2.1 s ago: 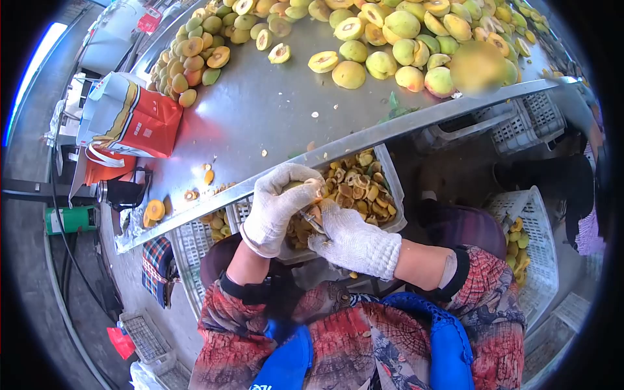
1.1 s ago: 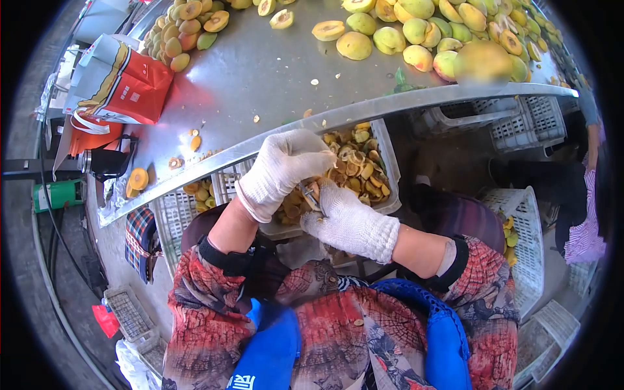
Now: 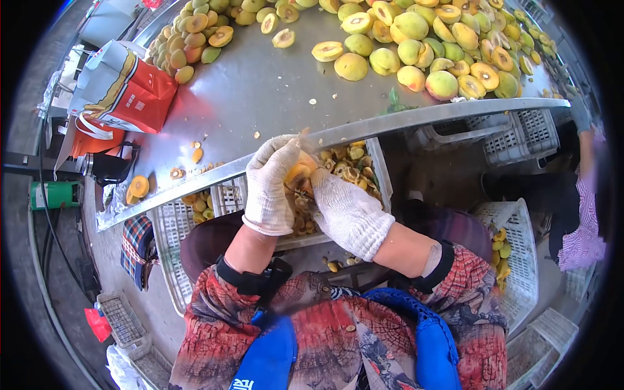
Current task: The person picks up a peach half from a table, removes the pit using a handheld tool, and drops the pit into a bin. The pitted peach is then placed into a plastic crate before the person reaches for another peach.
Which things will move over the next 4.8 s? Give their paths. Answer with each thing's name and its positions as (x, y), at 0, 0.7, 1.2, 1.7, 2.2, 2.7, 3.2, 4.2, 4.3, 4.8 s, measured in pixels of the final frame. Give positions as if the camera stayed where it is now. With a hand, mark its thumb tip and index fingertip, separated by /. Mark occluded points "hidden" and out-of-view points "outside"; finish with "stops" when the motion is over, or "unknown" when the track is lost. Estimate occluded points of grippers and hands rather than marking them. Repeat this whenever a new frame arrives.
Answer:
metal pitting tool: (304, 187) hidden hidden hidden hidden (336, 132) (332, 152) (335, 177) (332, 180) (331, 195)
yellow peach half: (300, 171) (273, 181) hidden hidden hidden hidden hidden hidden hidden hidden
yellow peach half: (328, 51) (328, 51) (328, 51) (316, 54) (312, 43) (284, 103) (318, 136) (348, 148) (342, 157) (346, 160)
left hand: (291, 145)/(302, 142) (264, 150)/(269, 153) (226, 117)/(213, 98) (320, 63)/(315, 42) (320, 32)/(310, 35) (240, 70)/(285, 75) (289, 97)/(322, 100) (333, 121)/(349, 117) (332, 126)/(346, 131) (363, 143)/(359, 154)
right hand: (316, 210)/(319, 191) (310, 176)/(305, 160) (337, 193)/(333, 189) (343, 207)/(348, 204) (350, 214)/(350, 211) (341, 168)/(345, 152) (335, 179)/(338, 148) (328, 202)/(334, 168) (328, 212)/(334, 181) (325, 220)/(335, 190)

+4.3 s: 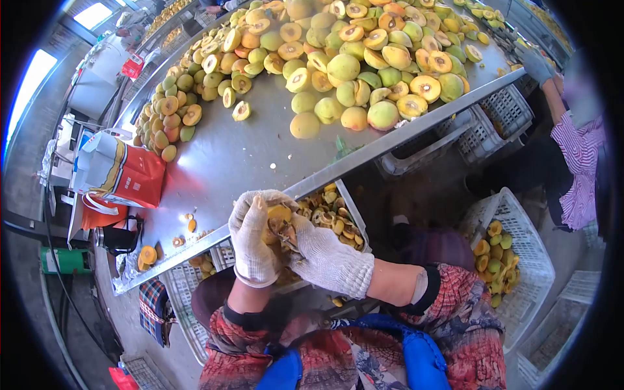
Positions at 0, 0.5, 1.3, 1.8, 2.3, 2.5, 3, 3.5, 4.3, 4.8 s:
metal pitting tool: (286, 234) (287, 246) (280, 240) (271, 233) (256, 243) (258, 248) hidden hidden (275, 203) (259, 221)
yellow peach half: (276, 219) (284, 219) (278, 216) (256, 215) (246, 224) (243, 219) (160, 267) hidden hidden hidden
yellow peach half: (304, 126) (304, 126) (304, 126) (304, 126) (304, 126) (304, 126) (304, 126) (304, 126) (238, 164) (242, 215)
left hand: (258, 202)/(277, 199) (287, 206)/(294, 212) (277, 201)/(283, 207) (246, 191)/(258, 193) (231, 197)/(251, 202) (225, 192)/(245, 196) (155, 253)/(157, 255) (217, 179)/(210, 167) (211, 142)/(239, 139) (210, 195)/(238, 189)
right hand: (286, 259)/(288, 234) (284, 266)/(291, 241) (275, 267)/(272, 256) (277, 256)/(279, 233) (253, 275)/(255, 274) (264, 257)/(258, 243) (286, 257)/(290, 245) (292, 253)/(294, 246) (277, 226)/(279, 210) (267, 243)/(258, 217)

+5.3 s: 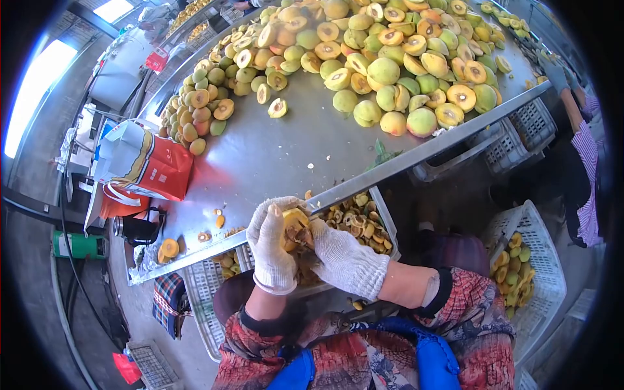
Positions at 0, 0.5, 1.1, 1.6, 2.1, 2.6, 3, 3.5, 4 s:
metal pitting tool: (304, 240) (307, 251) (305, 256) (301, 256) (297, 256) (292, 258) (299, 252) hidden hidden
yellow peach half: (295, 228) (303, 229) (306, 232) (302, 233) (301, 230) (296, 236) (285, 228) (193, 250) hidden
left hand: (271, 208)/(294, 205) (301, 217)/(313, 217) (312, 218)/(315, 221) (301, 225)/(309, 226) (303, 223)/(309, 221) (293, 222)/(305, 224) (268, 209)/(285, 207) (201, 253)/(195, 245) (272, 105)/(261, 103)
right hand: (307, 259)/(302, 235) (307, 269)/(300, 244) (296, 275)/(293, 259) (296, 275)/(299, 261) (292, 281)/(289, 274) (291, 291)/(292, 288) (303, 269)/(297, 252) (325, 246)/(328, 239) (323, 254)/(330, 243)

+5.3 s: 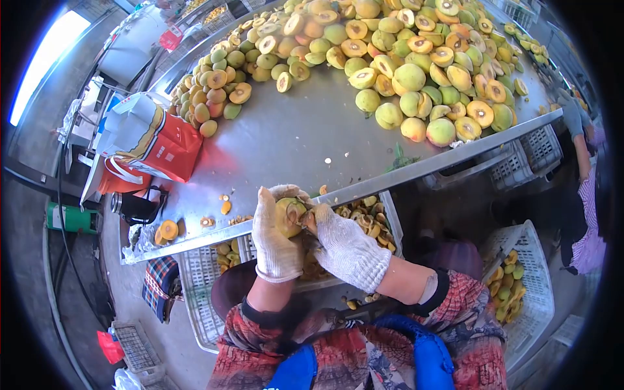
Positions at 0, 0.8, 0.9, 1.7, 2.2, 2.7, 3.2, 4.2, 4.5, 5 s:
metal pitting tool: (307, 220) (314, 259) (316, 261) (319, 271) (319, 276) (321, 271) (320, 272) (310, 252) (308, 248) (332, 181)
yellow-green peach half: (289, 216) (304, 248) (306, 249) (315, 249) (318, 257) (320, 254) (322, 251) hidden hidden hidden
left hand: (256, 193)/(292, 190) (279, 230)/(309, 227) (283, 232)/(309, 230) (304, 230)/(320, 235) (334, 250)/(334, 250) (339, 239)/(338, 242) (320, 239)/(333, 245) (208, 245)/(195, 241) (213, 164)/(199, 144) (252, 94)/(243, 80)
right hand: (310, 245)/(304, 221) (315, 280)/(307, 251) (316, 284)/(308, 253) (314, 293)/(315, 273) (315, 296)/(318, 278) (316, 289)/(318, 270) (319, 302)/(318, 302) (335, 252)/(325, 234) (323, 255)/(323, 243) (325, 195)/(324, 179)

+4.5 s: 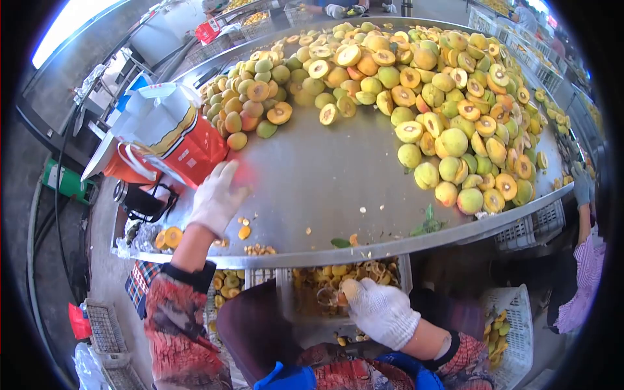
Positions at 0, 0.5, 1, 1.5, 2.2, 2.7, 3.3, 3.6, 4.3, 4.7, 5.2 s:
metal pitting tool: (336, 297) (376, 240) (380, 219) (375, 216) (381, 224) (375, 224) (366, 214) (400, 187) (374, 235) (351, 263) (343, 278)
green peach half: (266, 129) (268, 139) (270, 151) (274, 183) (277, 217) stops
orange peach half with pit: (279, 113) (286, 107) (294, 158) (321, 229) stops
orange peach half with pit: (257, 92) (257, 92) (259, 89) (295, 143) (329, 199) stops
yellow peach half: hidden hidden hidden (293, 114) (315, 179) stops
yellow peach half with pit: hidden hidden hidden hidden hidden (336, 148) (349, 186) stops
yellow peach half with pit: hidden hidden hidden hidden hidden (366, 122) (376, 174) (376, 179) (375, 193) stops
greenish peach half: hidden hidden hidden hidden hidden hidden (382, 151) (385, 164) (349, 248) (331, 250) (339, 275)
left hand: (247, 189)/(234, 163) (293, 117)/(286, 100) (268, 101)/(254, 83) (301, 153)/(296, 131) (297, 103)/(293, 82) (331, 114)/(331, 87) (379, 167)/(388, 158) (381, 184)/(393, 147) (333, 220)/(355, 218) (307, 231)/(326, 224) (327, 256)/(340, 248)
right hand: (350, 306)/(352, 295) (369, 254)/(369, 236) (371, 235)/(367, 219) (365, 231)/(365, 218) (369, 238)/(371, 224) (366, 234)/(371, 227) (356, 231)/(358, 221) (387, 198)/(394, 189) (356, 250)/(363, 234) (349, 284)/(351, 264) (353, 295)/(352, 274)

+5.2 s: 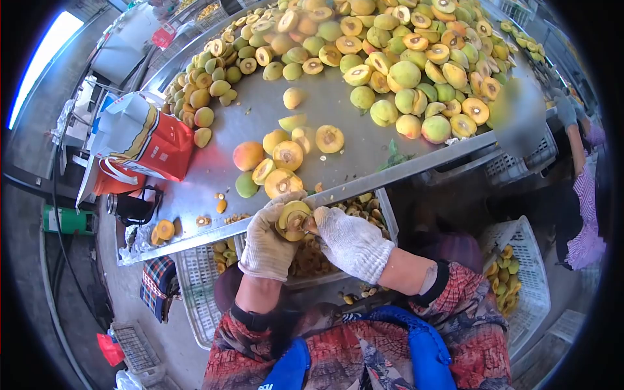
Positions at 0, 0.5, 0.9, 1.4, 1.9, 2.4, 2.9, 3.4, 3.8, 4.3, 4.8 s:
metal pitting tool: (308, 225) (305, 226) (310, 225) (307, 236) (301, 228) (301, 235) (303, 243) (309, 220) (310, 216) (316, 226) (308, 246)
greenish peach half: (294, 220) (289, 217) (296, 217) (306, 222) (292, 218) (303, 222) (305, 227) (289, 224) (294, 228) (301, 236) (293, 241)
left hand: (278, 203)/(291, 194) (264, 199)/(277, 194) (272, 199)/(290, 195) (291, 205)/(298, 203) (274, 200)/(281, 192) (290, 210)/(294, 204) (297, 215)/(296, 212) (264, 197)/(282, 189) (302, 214)/(310, 194) (287, 227)/(305, 211) (265, 220)/(297, 218)
right hand: (322, 242)/(316, 220) (314, 248)/(304, 224) (307, 244)/(309, 227) (309, 257)/(311, 239) (305, 248)/(302, 227) (303, 257)/(303, 234) (304, 265)/(306, 244) (311, 234)/(313, 215) (303, 243)/(310, 214) (312, 249)/(312, 229) (314, 263)/(309, 243)

